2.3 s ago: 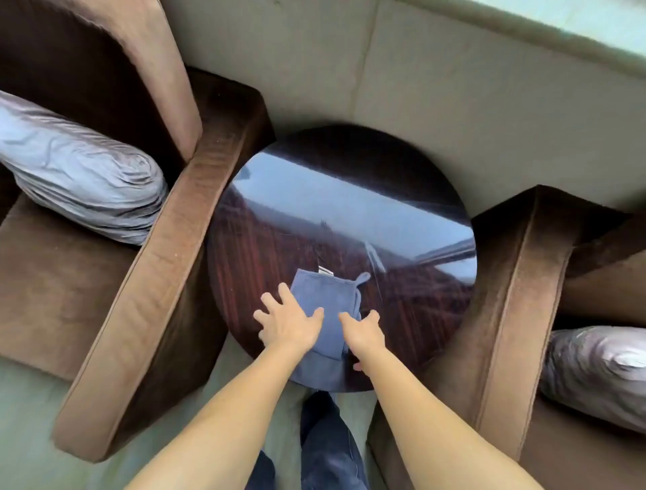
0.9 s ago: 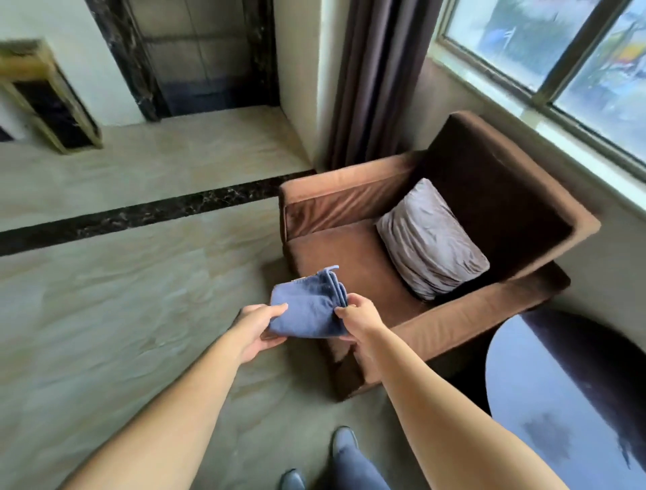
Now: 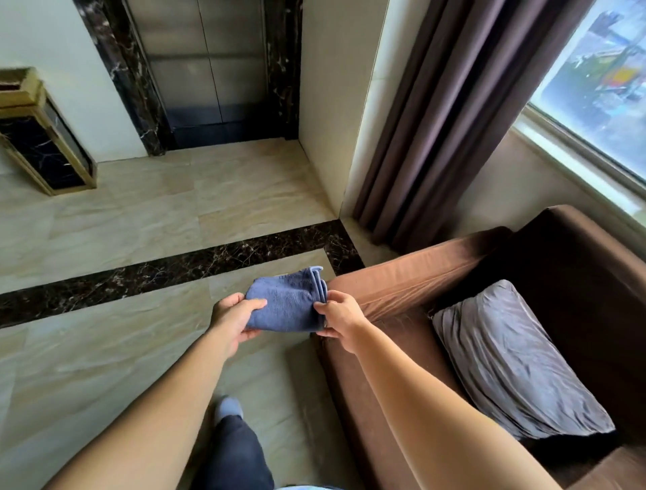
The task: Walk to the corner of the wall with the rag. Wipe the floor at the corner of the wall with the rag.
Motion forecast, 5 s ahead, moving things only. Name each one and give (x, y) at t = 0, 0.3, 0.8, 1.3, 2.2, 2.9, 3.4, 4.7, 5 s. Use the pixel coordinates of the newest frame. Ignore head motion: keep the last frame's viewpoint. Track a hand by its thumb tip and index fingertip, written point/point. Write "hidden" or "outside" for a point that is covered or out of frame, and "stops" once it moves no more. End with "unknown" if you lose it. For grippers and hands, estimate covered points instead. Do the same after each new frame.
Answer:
folded blue rag: (286, 302) (299, 218) (324, 170) (345, 206) (355, 224) (329, 229) (323, 202) (308, 181) (300, 161)
left hand: (266, 302)/(253, 303) (286, 215)/(281, 214) (313, 169)/(310, 169) (337, 206)/(335, 204) (320, 223)/(316, 216) (319, 223)/(315, 216) (314, 216)/(309, 212) (288, 169)/(280, 166) (284, 165)/(275, 161)
right hand: (315, 305)/(311, 302) (321, 223)/(318, 219) (337, 175)/(336, 178) (353, 212)/(352, 210) (348, 221)/(353, 219) (321, 235)/(322, 229) (315, 208)/(316, 201) (301, 186)/(303, 182) (294, 164)/(296, 160)

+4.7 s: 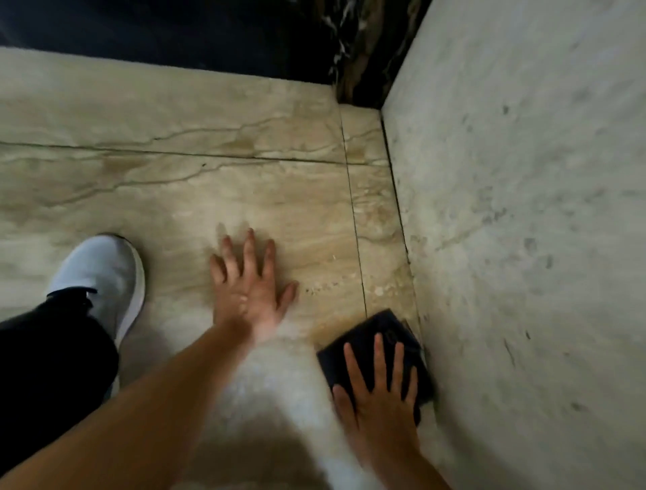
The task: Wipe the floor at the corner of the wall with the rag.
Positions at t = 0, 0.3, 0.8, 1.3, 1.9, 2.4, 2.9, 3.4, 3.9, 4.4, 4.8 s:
folded blue rag: (376, 366) (365, 232) (360, 206) (353, 268) (329, 230) (302, 128) (276, 44) (273, 17) (293, 145) (273, 230) (264, 233)
left hand: (295, 278)/(268, 238) (286, 234)/(258, 196) (291, 187)/(262, 153) (284, 169)/(256, 139) (255, 127)/(228, 97) (226, 112)/(198, 81) (226, 105)/(198, 80) (227, 118)/(197, 87) (228, 113)/(197, 85) (244, 223)/(245, 209) (239, 221)/(242, 214)
right hand: (337, 384)/(349, 345) (336, 240)/(347, 212) (328, 209)/(342, 185) (319, 274)/(335, 247) (296, 242)/(307, 217) (280, 141)/(285, 120) (258, 56)/(260, 41) (250, 24)/(259, 14) (266, 168)/(276, 145) (272, 248)/(264, 240) (272, 241)/(287, 241)

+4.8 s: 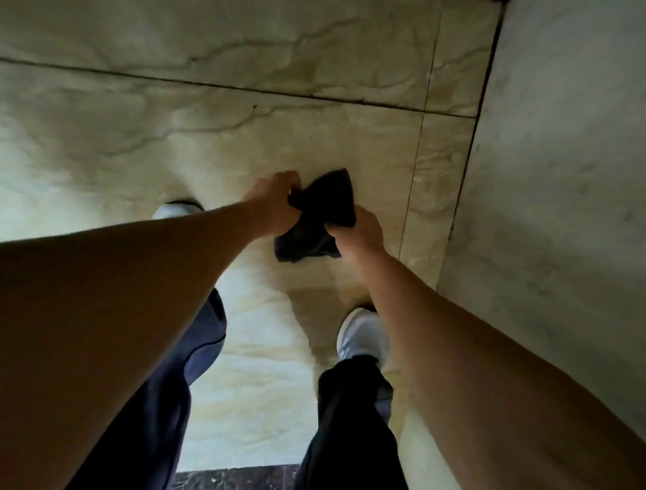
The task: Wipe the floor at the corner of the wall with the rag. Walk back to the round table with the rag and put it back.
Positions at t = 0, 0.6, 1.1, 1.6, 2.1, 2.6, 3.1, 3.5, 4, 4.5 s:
folded blue rag: (318, 215) hidden hidden hidden hidden outside outside outside outside outside

